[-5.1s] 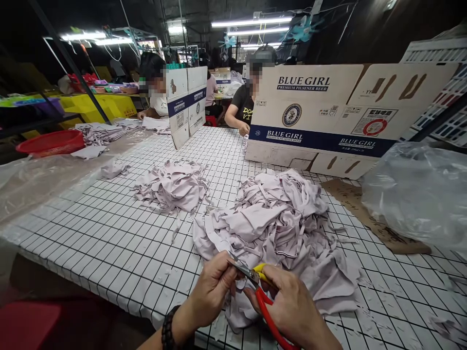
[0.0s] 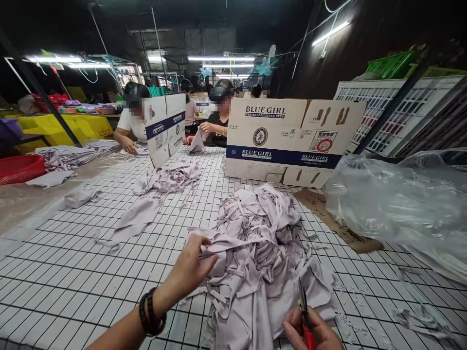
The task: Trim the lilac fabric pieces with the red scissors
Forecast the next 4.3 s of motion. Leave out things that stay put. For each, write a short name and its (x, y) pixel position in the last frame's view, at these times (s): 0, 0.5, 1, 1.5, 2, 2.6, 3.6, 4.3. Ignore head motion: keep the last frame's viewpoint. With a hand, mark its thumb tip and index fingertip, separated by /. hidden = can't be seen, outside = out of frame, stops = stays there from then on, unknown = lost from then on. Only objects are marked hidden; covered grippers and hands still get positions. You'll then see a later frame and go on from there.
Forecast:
red and yellow scissors: hidden (276, 253) (258, 285) (222, 283) (224, 286) (243, 300) (235, 309) (236, 314)
lilac fabric piece: (219, 241) (211, 249) (205, 260) (192, 263) (192, 261) (192, 260) (199, 264) (199, 263)
left hand: (218, 259)/(214, 253) (241, 240)/(241, 245) (218, 282)/(219, 291) (194, 293)/(208, 305) (188, 283)/(202, 290) (198, 285)/(209, 291) (203, 298)/(208, 312) (203, 295)/(206, 321)

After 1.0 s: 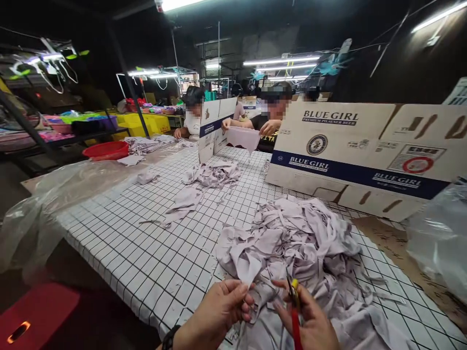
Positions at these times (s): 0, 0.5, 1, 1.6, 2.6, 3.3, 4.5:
red and yellow scissors: (294, 306) (255, 286) (257, 290) (274, 313) (266, 318) (267, 324) (266, 243)
lilac fabric piece: (241, 258) (229, 256) (228, 255) (228, 253) (234, 260) (235, 258) (202, 243)
left hand: (252, 283)/(251, 293) (231, 284)/(240, 302) (226, 273)/(236, 285) (233, 278)/(240, 289) (236, 292)/(239, 308) (237, 290)/(237, 315) (174, 212)/(172, 227)
right hand: (270, 304)/(273, 286) (239, 284)/(245, 281) (238, 282)/(245, 285) (260, 320)/(271, 315) (255, 320)/(274, 325) (257, 318)/(280, 333) (247, 252)/(254, 256)

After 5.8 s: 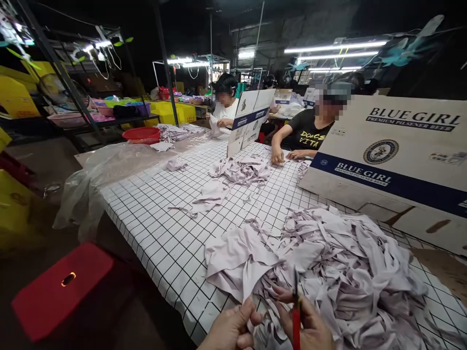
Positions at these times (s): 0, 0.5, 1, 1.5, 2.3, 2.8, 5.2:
red and yellow scissors: (296, 311) (263, 286) (267, 274) (266, 287) (272, 313) (274, 316) hidden
lilac fabric piece: (237, 261) (230, 263) (228, 255) (227, 255) (233, 257) (232, 257) (237, 167)
left hand: (256, 294)/(254, 315) (241, 294)/(251, 305) (238, 278)/(247, 289) (236, 274)/(245, 286) (245, 284)/(249, 303) (246, 287)/(251, 306) (231, 166)/(228, 165)
right hand: (271, 301)/(274, 292) (250, 287)/(253, 284) (245, 276)/(253, 270) (246, 284)/(254, 279) (260, 320)/(274, 315) (261, 319)/(278, 317) unknown

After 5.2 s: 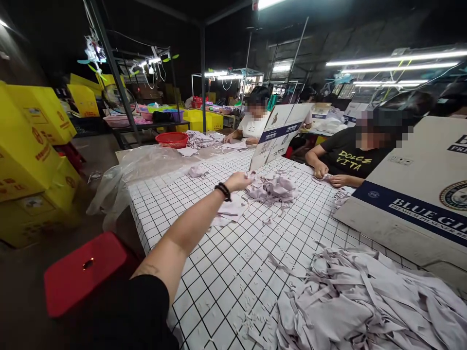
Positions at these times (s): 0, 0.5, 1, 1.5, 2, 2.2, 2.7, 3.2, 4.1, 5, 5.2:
red and yellow scissors: hidden hidden outside outside (269, 341) (276, 340) (307, 312) (303, 327) outside outside outside
lilac fabric piece: (229, 210) (227, 209) (226, 246) (231, 267) (230, 265) (231, 265) (231, 277) (233, 279) (237, 275) stops
left hand: (255, 183)/(251, 182) (211, 221)/(210, 219) (250, 287)/(251, 292) (259, 335)/(258, 323) (251, 322)/(253, 338) (243, 319)/(244, 334) (239, 301)/(237, 328) (258, 326)/(248, 308) (263, 323)/(254, 307) (262, 322)/(250, 299) (263, 324)/(250, 297)

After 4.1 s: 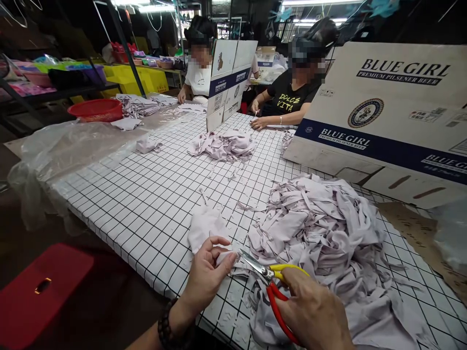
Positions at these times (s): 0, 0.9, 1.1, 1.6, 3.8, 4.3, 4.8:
red and yellow scissors: (274, 280) (267, 272) (267, 271) (267, 274) hidden (308, 295) (301, 306)
lilac fabric piece: hidden hidden hidden hidden (301, 222) (283, 246) (286, 251)
left hand: (236, 253)/(229, 245) (236, 253)/(225, 241) (237, 254)/(225, 240) (237, 255)/(225, 241) (295, 211)/(301, 218) outside (293, 282)/(285, 301)
right hand: (279, 284)/(285, 292) (273, 267)/(274, 278) (276, 267)/(276, 279) (274, 271)/(274, 279) unknown

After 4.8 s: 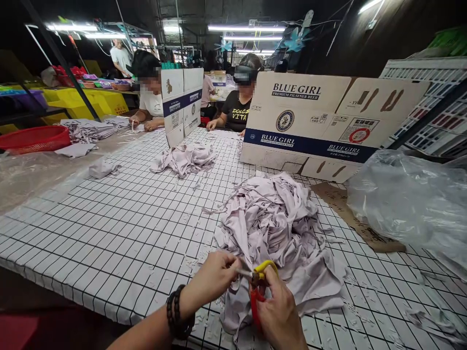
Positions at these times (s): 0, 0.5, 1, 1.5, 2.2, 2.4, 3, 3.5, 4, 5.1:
red and yellow scissors: (257, 282) (270, 275) (250, 267) (247, 253) (242, 233) (223, 240) (211, 202) (212, 235) (215, 242) (233, 265)
lilac fabric piece: (239, 238) (237, 235) (229, 236) (233, 230) (221, 253) (215, 260) (177, 241) (202, 248) (201, 251) (207, 244)
left hand: (245, 262)/(243, 281) (241, 258)/(239, 262) (233, 257)/(231, 265) (227, 247)/(248, 251) (206, 237)/(216, 247) (200, 241)/(209, 253) (138, 216)/(152, 232) (195, 236)/(202, 245) (198, 242)/(206, 251) (204, 254)/(207, 272)
right hand: (254, 281)/(254, 282) (251, 267)/(256, 272) (238, 265)/(240, 260) unknown

